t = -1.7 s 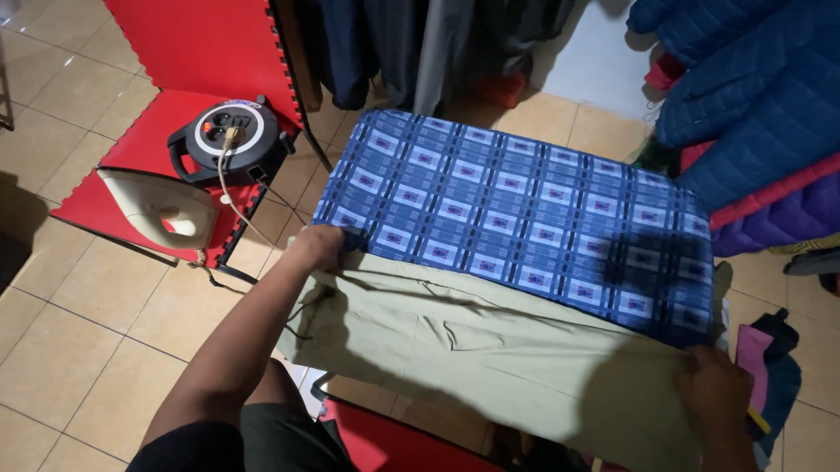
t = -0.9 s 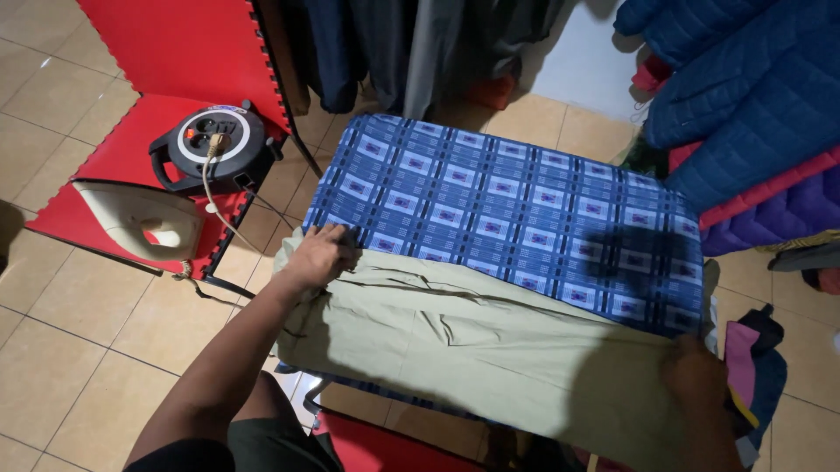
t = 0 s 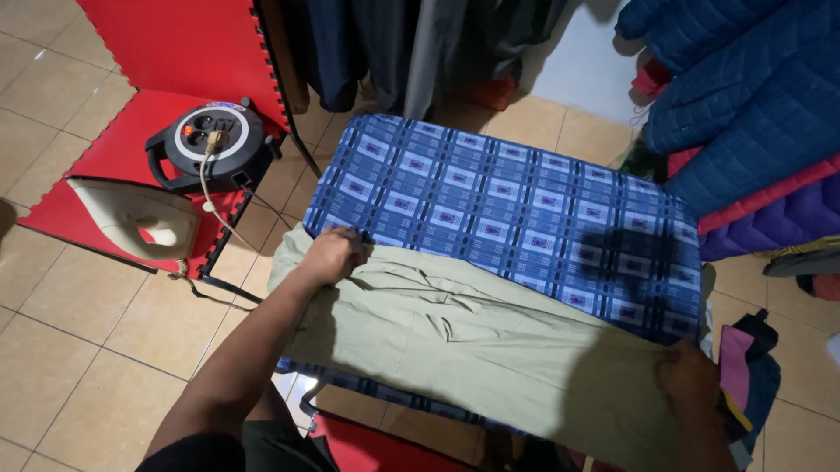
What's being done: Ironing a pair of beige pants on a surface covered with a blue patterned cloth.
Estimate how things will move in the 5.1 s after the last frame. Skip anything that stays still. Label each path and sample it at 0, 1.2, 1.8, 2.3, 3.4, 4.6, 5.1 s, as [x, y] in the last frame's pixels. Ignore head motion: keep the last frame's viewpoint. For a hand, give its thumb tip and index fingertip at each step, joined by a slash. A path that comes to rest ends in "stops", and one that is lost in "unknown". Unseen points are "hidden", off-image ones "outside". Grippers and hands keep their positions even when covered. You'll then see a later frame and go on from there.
beige pants: [475, 341] [472, 339] [468, 326] [468, 324] [472, 316] [476, 307] [470, 310]
left hand: [359, 260]/[362, 263] [369, 266]/[369, 268] [383, 233]/[376, 237] [453, 303]/[437, 264] [390, 365]/[412, 334] [315, 320]/[322, 303] [189, 243]/[149, 242]
right hand: [669, 350]/[667, 354] [679, 357]/[675, 347] [676, 343]/[686, 342] [702, 325]/[710, 334] [656, 449]/[647, 403] [663, 441]/[663, 401] [663, 381]/[675, 349]

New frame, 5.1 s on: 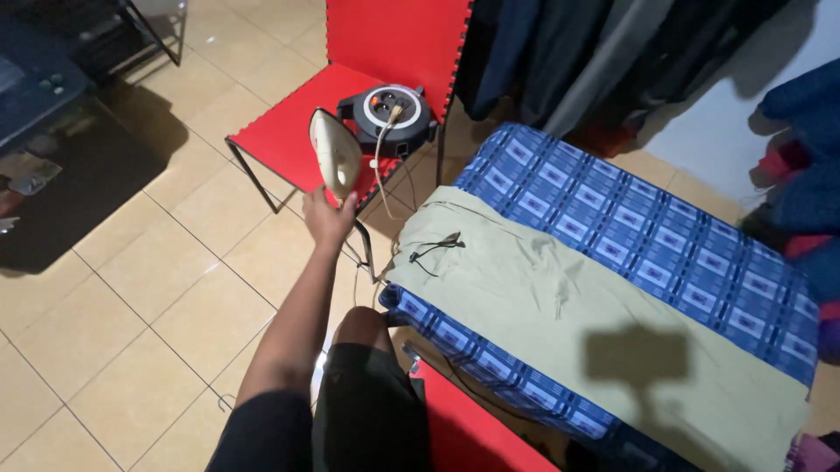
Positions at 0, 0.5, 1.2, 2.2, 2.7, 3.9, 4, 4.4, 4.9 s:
cream clothes iron: [336, 157] [325, 159] [607, 310] [782, 446] [788, 444] [651, 364] [670, 370] [740, 416] [774, 437]
left hand: [355, 196]/[325, 187] [341, 178]/[329, 178] [619, 353]/[582, 332] [623, 358]/[615, 317] [585, 343]/[580, 299] [537, 308]/[532, 267] stops
right hand: [766, 449]/[787, 422] [726, 429]/[752, 422] [539, 379]/[588, 340] [778, 409]/[795, 430] [800, 411]/[805, 441] [641, 329]/[663, 348] [666, 336]/[687, 358] [734, 377]/[754, 408] [809, 424]/[812, 446]

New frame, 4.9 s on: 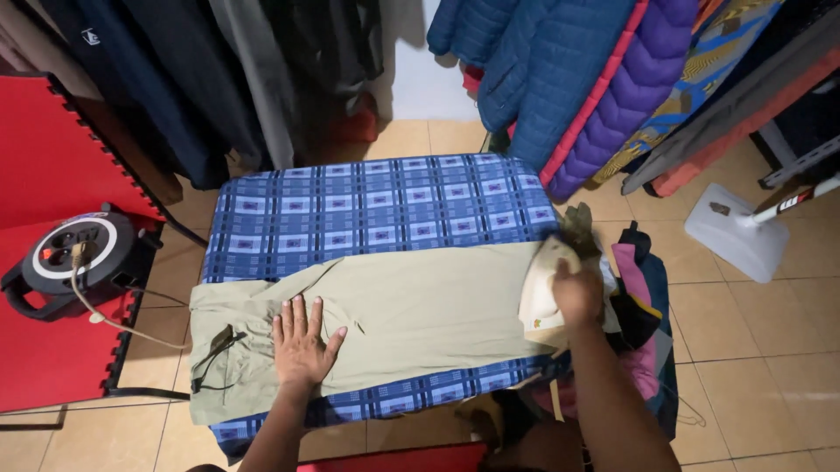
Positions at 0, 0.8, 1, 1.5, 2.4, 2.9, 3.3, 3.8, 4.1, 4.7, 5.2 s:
cream clothes iron: [549, 291] [470, 289] [457, 299] [460, 301] [414, 314] [410, 307] [399, 302] [506, 286] [548, 278] [536, 299] [537, 296]
left hand: [347, 329]/[317, 300] [389, 301]/[358, 275] [389, 302]/[359, 275] [369, 329]/[326, 294] [343, 347]/[295, 310] [341, 349]/[292, 308] [339, 349]/[291, 309] [341, 348]/[290, 309] [344, 349]/[293, 309] [433, 324]/[412, 293] [432, 326]/[409, 294]
right hand: [563, 263]/[576, 275] [454, 260]/[484, 264] [443, 289]/[467, 280] [450, 300]/[472, 287] [405, 319]/[420, 300] [398, 310]/[418, 292] [380, 298]/[405, 285] [495, 263]/[517, 264] [538, 252]/[565, 261] [526, 269]/[547, 289] [527, 266]/[551, 281]

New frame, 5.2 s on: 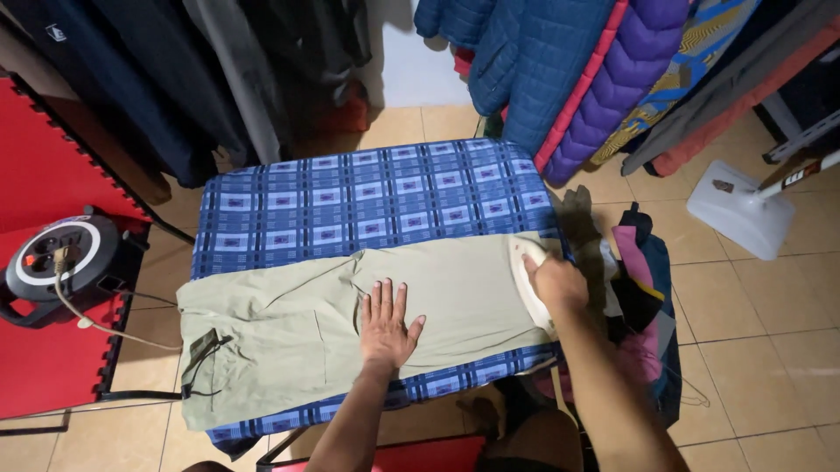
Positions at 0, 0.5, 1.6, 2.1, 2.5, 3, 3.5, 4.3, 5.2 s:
cream clothes iron: [533, 285] [482, 284] [540, 268] [442, 335] [442, 340] [498, 374] [467, 336] [590, 315] [540, 305]
left hand: [425, 319]/[401, 287] [414, 321]/[382, 289] [412, 325]/[384, 290] [340, 354]/[320, 325] [330, 357]/[307, 328] [332, 356]/[310, 328] [416, 340]/[392, 314] stops
right hand: [521, 255]/[547, 269] [463, 267]/[494, 269] [528, 260]/[545, 252] [435, 346]/[454, 329] [435, 351]/[455, 332] [496, 387]/[511, 362] [450, 310]/[482, 306] [576, 296]/[609, 308] [529, 286]/[554, 301]

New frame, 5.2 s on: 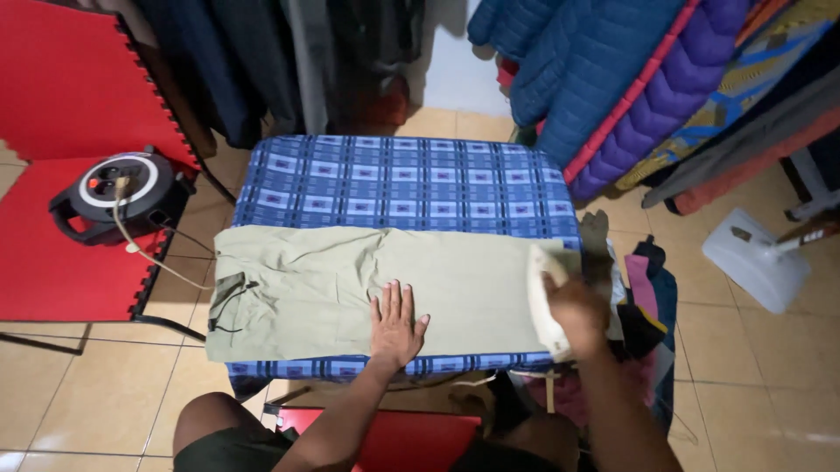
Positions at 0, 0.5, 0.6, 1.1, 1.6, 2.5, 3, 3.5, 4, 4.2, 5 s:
cream clothes iron: [550, 302] [425, 290] [446, 284] [546, 283] [470, 296] [415, 343] [377, 305] [381, 302] [474, 283] [478, 285] [382, 293]
left hand: [428, 317]/[407, 288] [371, 293]/[357, 269] [372, 292]/[357, 268] [375, 291]/[360, 268] [351, 303]/[336, 277] [318, 318]/[299, 292] [318, 317]/[292, 288] [318, 317]/[289, 288] [336, 309]/[320, 283] [385, 319]/[379, 294] [298, 312]/[279, 289]
right hand: [542, 282]/[563, 301] [406, 261]/[434, 266] [433, 254]/[462, 260] [537, 258]/[553, 276] [469, 296]/[487, 286] [403, 347]/[419, 331] [369, 321]/[388, 303] [369, 306]/[392, 292] [459, 257]/[486, 261] [463, 265]/[491, 264] [364, 284]/[394, 277]

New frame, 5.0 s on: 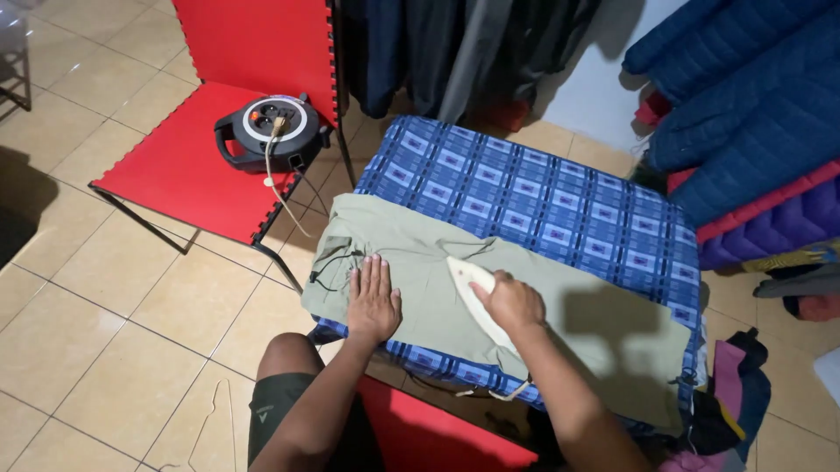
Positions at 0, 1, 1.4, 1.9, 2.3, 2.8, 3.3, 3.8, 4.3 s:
cream clothes iron: [483, 300] [524, 278] [518, 284] [641, 329] [609, 327] [576, 320] [599, 324] [648, 340] [528, 305]
left hand: [397, 290]/[384, 263] [440, 255]/[426, 227] [437, 254]/[425, 227] [436, 256]/[425, 228] [484, 287]/[479, 257] [492, 304]/[475, 270] [491, 303]/[474, 270] [492, 304]/[475, 271] [476, 296]/[468, 266]
right hand: [470, 286]/[497, 288] [516, 256]/[540, 262] [508, 259]/[534, 268] [642, 300]/[659, 322] [602, 310]/[625, 318] [570, 292]/[598, 307] [597, 292]/[620, 312] [650, 308]/[664, 332] [517, 281]/[543, 291]

